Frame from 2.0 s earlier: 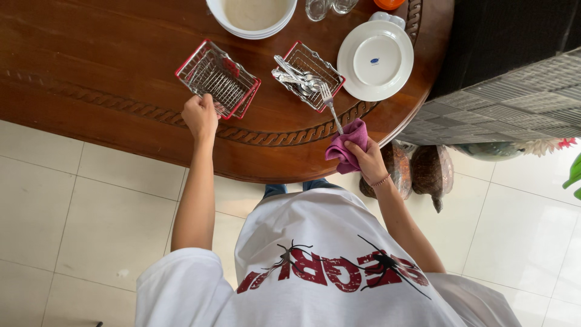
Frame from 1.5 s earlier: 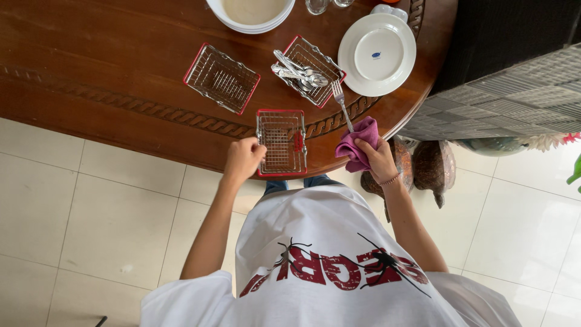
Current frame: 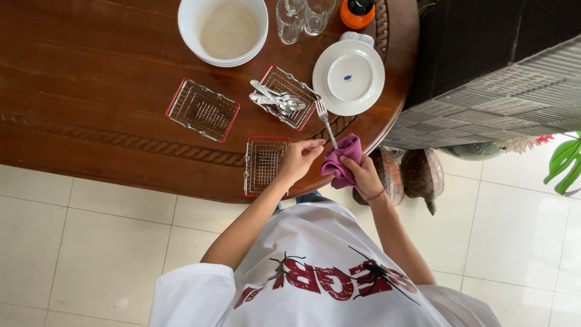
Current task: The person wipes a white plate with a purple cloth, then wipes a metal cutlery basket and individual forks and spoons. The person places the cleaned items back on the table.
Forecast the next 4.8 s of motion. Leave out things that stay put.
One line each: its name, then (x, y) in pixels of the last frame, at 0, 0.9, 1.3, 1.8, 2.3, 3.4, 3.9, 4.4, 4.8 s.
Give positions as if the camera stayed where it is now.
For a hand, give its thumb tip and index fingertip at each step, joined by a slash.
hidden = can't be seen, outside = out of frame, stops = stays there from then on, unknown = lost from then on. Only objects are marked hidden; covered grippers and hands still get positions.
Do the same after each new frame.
silver fork: (328, 124) (320, 129) (316, 130) (315, 134) (315, 129) (327, 98) (349, 67) stops
purple cloth: (342, 161) (334, 165) (332, 167) (328, 171) (333, 166) (343, 168) (348, 162) stops
left hand: (322, 148)/(323, 142) (325, 150)/(325, 148) (322, 151)/(322, 150) (320, 154)/(319, 154) (317, 148)/(316, 150) (314, 125)/(313, 119) (323, 82)/(328, 79) (321, 68)/(324, 67) (322, 76)/(326, 73)
right hand: (343, 157)/(338, 156) (334, 162)/(331, 158) (331, 163)/(328, 162) (329, 167)/(325, 166) (337, 162)/(331, 161) (344, 164)/(340, 162) (350, 159)/(346, 158) stops

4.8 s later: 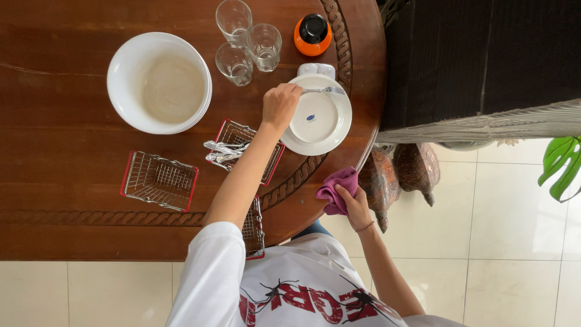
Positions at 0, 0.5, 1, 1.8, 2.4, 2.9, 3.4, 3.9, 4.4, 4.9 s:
wire basket with red trim: (253, 229) (253, 229) (253, 229) (253, 229) (253, 229) (253, 229) (248, 224) (272, 212) (293, 214) (285, 216)
purple cloth: (338, 190) (339, 191) (339, 190) (339, 190) (335, 191) (331, 198) (332, 207) (306, 216) (290, 250) (280, 243)
left hand: (295, 95)/(299, 90) (295, 94)/(298, 89) (295, 93)/(299, 88) (294, 91)/(297, 83) (263, 118)/(271, 112) (214, 211)/(210, 197) (246, 230)/(215, 209) (256, 223)/(254, 212) (276, 229)/(267, 212) (269, 230)/(257, 195)
right hand: (339, 186)/(335, 183) (340, 187)/(337, 184) (340, 187)/(337, 183) (340, 187)/(337, 184) (338, 188)/(334, 183) (332, 195)/(327, 189) (333, 204)/(329, 197) (318, 219)/(320, 195) (292, 251)/(280, 237) (283, 243)/(274, 225)

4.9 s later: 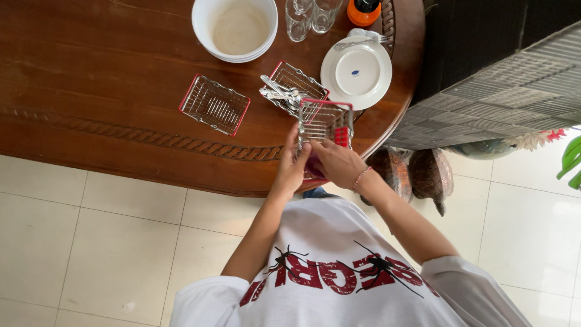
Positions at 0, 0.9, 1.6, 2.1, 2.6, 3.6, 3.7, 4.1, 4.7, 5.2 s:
wire basket with red trim: (325, 134) (336, 149) (330, 150) (324, 149) (329, 136) (330, 132) (327, 133) (317, 134) (328, 158) (317, 153)
purple cloth: (315, 164) (326, 127) (323, 114) (325, 126) (322, 165) (316, 154) (316, 162) (304, 173) (365, 161) (370, 138)
left hand: (310, 146)/(300, 124) (319, 151)/(310, 130) (310, 146)/(306, 130) (305, 152)/(297, 130) (308, 152)/(303, 131) (314, 148)/(308, 129) (306, 146)/(302, 128) (298, 140)/(293, 121) (274, 142)/(296, 137) (273, 146)/(286, 160)
right hand: (318, 164)/(313, 146) (335, 128)/(334, 113) (329, 132)/(320, 122) (331, 133)/(332, 115) (330, 166)/(323, 156) (312, 159)/(310, 134) (320, 168)/(309, 148) (300, 194)/(295, 156) (364, 156)/(351, 140) (361, 141)/(365, 122)

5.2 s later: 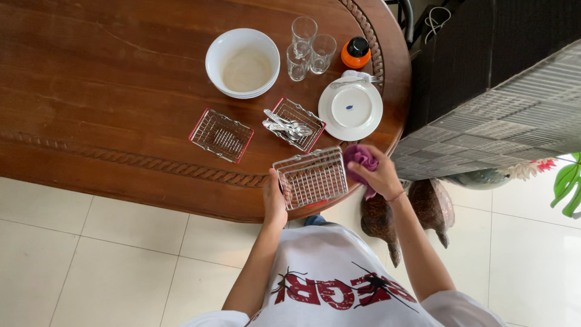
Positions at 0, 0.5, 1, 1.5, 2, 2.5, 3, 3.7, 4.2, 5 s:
wire basket with red trim: (311, 178) (292, 171) (298, 174) (309, 185) (301, 176) (294, 177) (279, 171) (292, 165) (291, 166) (280, 173)
purple cloth: (360, 163) (327, 166) (313, 177) (312, 167) (363, 151) (342, 158) (324, 178) (299, 182) stops
left hand: (270, 171)/(282, 184) (256, 171)/(271, 181) (267, 173)/(281, 184) (287, 171)/(296, 179) (266, 173)/(278, 184) (259, 178)/(270, 183) (242, 177)/(260, 183) (259, 177)/(274, 181) (257, 178)/(273, 175) (254, 173)/(266, 168)
right hand: (352, 167)/(355, 149) (320, 187)/(316, 176) (309, 201)/(305, 189) (320, 191)/(311, 178) (362, 150)/(361, 139) (339, 158)/(335, 148) (322, 170)/(316, 158) (302, 210)/(292, 199) (307, 211)/(296, 202) (305, 216)/(293, 205)

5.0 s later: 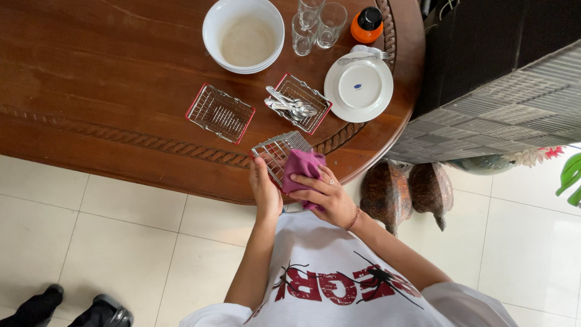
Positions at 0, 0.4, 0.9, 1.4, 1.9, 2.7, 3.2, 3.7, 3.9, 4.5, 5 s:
wire basket with red trim: (281, 159) (288, 165) (306, 176) (310, 183) (312, 178) (311, 181) stops
purple cloth: (304, 174) (342, 152) (341, 151) (325, 154) (338, 151) (331, 153) (322, 169) (324, 163) (323, 162) (325, 158) (320, 170)
left hand: (255, 159)/(267, 154) (255, 161)/(269, 158) (278, 174)/(288, 184) (291, 175)/(299, 181) (292, 175)/(300, 182) (292, 178)/(299, 185) (295, 177)/(301, 183) (294, 177)/(301, 181) (292, 178)/(299, 187) (291, 179)/(298, 186) (294, 177)/(300, 182)
right hand: (308, 206)/(295, 194) (338, 175)/(332, 164) (345, 155)/(334, 140) (329, 172)/(321, 158) (341, 169)/(334, 156) (334, 168)/(327, 154) (325, 188)/(318, 177) (327, 182)/(319, 170) (328, 181)/(319, 168) (328, 177)/(319, 163) (327, 192)/(317, 179)

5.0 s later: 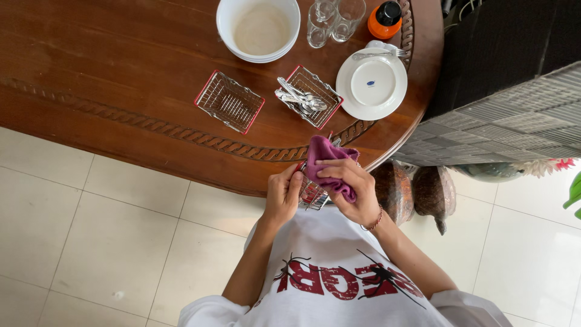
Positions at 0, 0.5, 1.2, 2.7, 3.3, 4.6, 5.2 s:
wire basket with red trim: (317, 180) (315, 179) (300, 156) (299, 156) (313, 159) (306, 170) (292, 148)
purple cloth: (330, 164) (332, 162) (353, 150) (347, 144) (360, 138) (319, 154) (335, 155)
left hand: (301, 170)/(307, 176) (298, 170)/(306, 177) (256, 166)/(277, 168) (261, 159)/(274, 167) (265, 157)/(281, 167) (288, 152)/(304, 155) (248, 148)/(266, 148)
right hand: (334, 187)/(325, 174) (333, 185)/(326, 174) (354, 149)/(350, 135) (340, 171)/(332, 162) (367, 140)/(364, 127) (321, 183)/(310, 168) (332, 178)/(325, 170)

